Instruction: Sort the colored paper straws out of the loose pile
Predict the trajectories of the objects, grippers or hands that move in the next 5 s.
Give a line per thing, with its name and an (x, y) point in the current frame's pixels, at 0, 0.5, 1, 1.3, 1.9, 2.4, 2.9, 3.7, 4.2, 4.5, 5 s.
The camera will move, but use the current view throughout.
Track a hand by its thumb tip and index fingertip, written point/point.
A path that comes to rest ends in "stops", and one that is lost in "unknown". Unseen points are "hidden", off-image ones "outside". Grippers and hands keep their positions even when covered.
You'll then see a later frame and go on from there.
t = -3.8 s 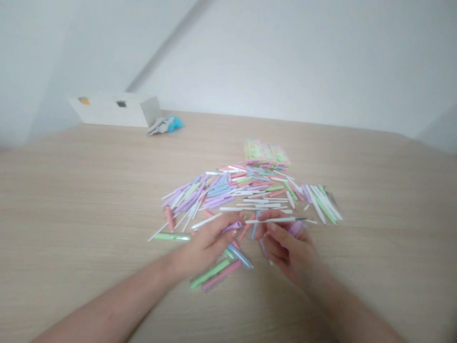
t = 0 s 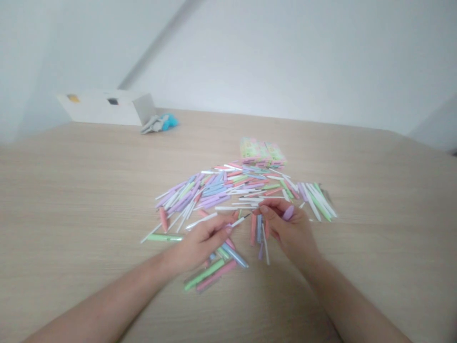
purple pen front barrel: (288, 212) (284, 220) (286, 220) (282, 222) (273, 223) (286, 211) (274, 207) (259, 215) (252, 224) (250, 225) (244, 229)
left hand: (234, 230)/(241, 223) (234, 232)/(242, 223) (234, 232)/(243, 223) (234, 233)/(243, 226) (232, 234)/(242, 229) (233, 233)/(242, 224) (233, 233)/(243, 223) (233, 234)/(241, 232) (232, 236)/(241, 227) (231, 237)/(241, 228) (228, 234)/(240, 224)
right hand: (262, 206)/(260, 205) (256, 214)/(254, 215) (259, 214)/(255, 214) (253, 218)/(250, 220) (248, 220)/(247, 224) (270, 206)/(263, 207) (278, 200)/(269, 208) (259, 213)/(252, 215) (248, 226)/(248, 224) (246, 228)/(244, 226) (246, 228)/(245, 227)

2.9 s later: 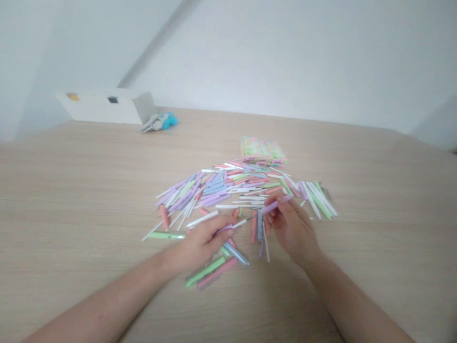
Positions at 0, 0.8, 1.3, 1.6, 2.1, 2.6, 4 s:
purple pen front barrel: (275, 205) (259, 213) (252, 222) (251, 223) (245, 226) stops
right hand: (279, 198)/(269, 206) (260, 210)/(253, 213) (249, 224)/(248, 222) (247, 225)/(244, 224) (247, 225)/(246, 225) (249, 220)/(255, 239) (249, 224)/(252, 238)

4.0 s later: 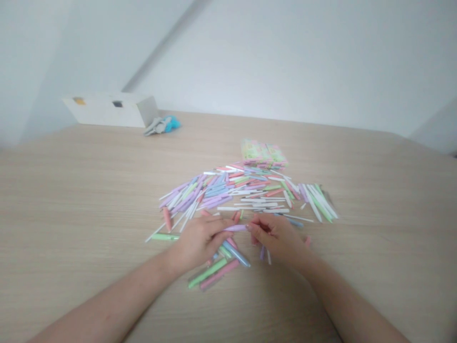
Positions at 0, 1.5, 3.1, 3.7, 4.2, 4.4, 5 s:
purple pen rear barrel: (231, 229) (227, 215) (256, 190) (308, 193) (312, 202) (310, 200) (307, 192)
purple pen front barrel: (244, 228) (251, 217) (273, 200) (315, 204) (317, 215) (315, 212) (312, 203)
left hand: (230, 233)/(242, 223) (216, 205)/(216, 220) (221, 211)/(217, 199) (221, 216)/(220, 209) (221, 220)/(222, 213) stops
right hand: (251, 226)/(254, 240) (255, 220)/(252, 223) (273, 203)/(271, 205) (313, 208)/(317, 212) (315, 215)/(316, 215) (315, 215)/(315, 215) (313, 207)/(319, 209)

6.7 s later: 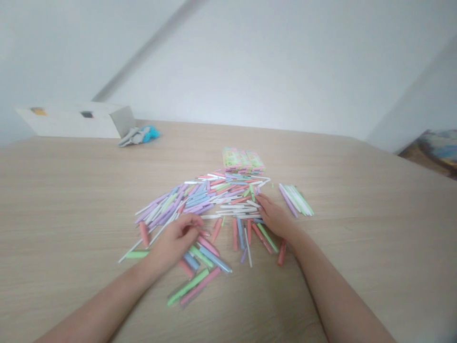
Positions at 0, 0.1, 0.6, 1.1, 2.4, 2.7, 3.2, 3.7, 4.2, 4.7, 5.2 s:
green pen barrel: (252, 192) (252, 192) (252, 192) (245, 190) (202, 219) (196, 220) (196, 221) (187, 227) (180, 225) (174, 218) (174, 218)
small green pen clicker: hidden hidden hidden hidden hidden hidden hidden (217, 221) (204, 220) hidden hidden
left hand: (200, 231)/(203, 227) (200, 231)/(203, 227) (198, 230)/(203, 226) (199, 231)/(203, 226) (195, 214)/(198, 214) (190, 209)/(194, 217) (191, 207)/(194, 210) (191, 211)/(193, 207) (201, 218)/(202, 220) (194, 212)/(194, 215) (195, 211)/(195, 216)
right hand: (262, 207)/(255, 196) (261, 208)/(253, 196) (251, 196)/(252, 196) (248, 194)/(249, 196) (228, 227)/(222, 222) (228, 227)/(218, 224) (228, 223)/(226, 224) (220, 224)/(214, 219) (209, 221)/(205, 220) (210, 228)/(208, 233) (207, 228)/(208, 234)

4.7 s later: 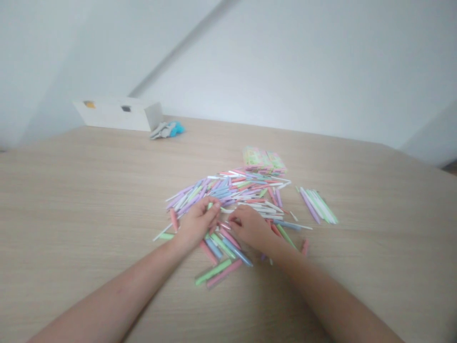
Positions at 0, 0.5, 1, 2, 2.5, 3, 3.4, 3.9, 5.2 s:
green pen barrel: (210, 207) (211, 207) (211, 207) (217, 216) (221, 219) (222, 223) (224, 225) (236, 228) (231, 222)
left hand: (222, 204)/(220, 208) (223, 204)/(221, 208) (225, 205)/(221, 208) (230, 216)/(229, 216) (232, 219)/(235, 218) (235, 224)/(234, 219) (233, 223)/(241, 211) (241, 238)/(247, 236) (238, 228)/(243, 225)
right hand: (232, 222)/(230, 226) (229, 221)/(230, 227) (229, 221)/(231, 225) (235, 225)/(228, 222) (237, 227)/(234, 224) (233, 236)/(226, 228) (252, 213)/(247, 207) (247, 220)/(244, 216) (249, 220)/(238, 213)

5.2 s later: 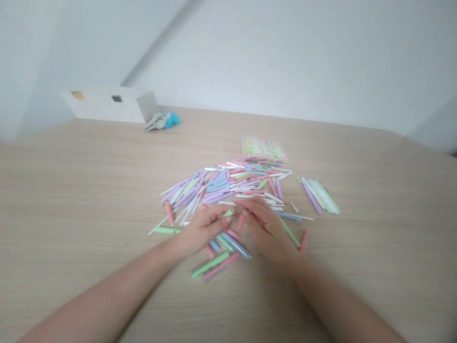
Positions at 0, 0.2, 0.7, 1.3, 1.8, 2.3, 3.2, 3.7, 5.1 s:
green pen barrel: (228, 214) (225, 209) (215, 210) (211, 204) (210, 204) (209, 203) (212, 207) hidden (195, 192)
white pen refill: hidden hidden hidden hidden hidden (261, 193) (246, 200) hidden (223, 203)
left hand: (235, 221)/(241, 218) (230, 213)/(236, 212) (223, 200)/(227, 200) (216, 196)/(222, 191) (217, 197)/(221, 193) (218, 197)/(221, 194) (228, 209)/(228, 204) unknown
right hand: (247, 212)/(235, 206) (247, 220)/(242, 223) (250, 242)/(250, 248) (245, 231)/(248, 238) (259, 204)/(252, 205) (247, 204)/(247, 206) (235, 210)/(230, 211) (252, 201)/(246, 197) (246, 224)/(242, 221)

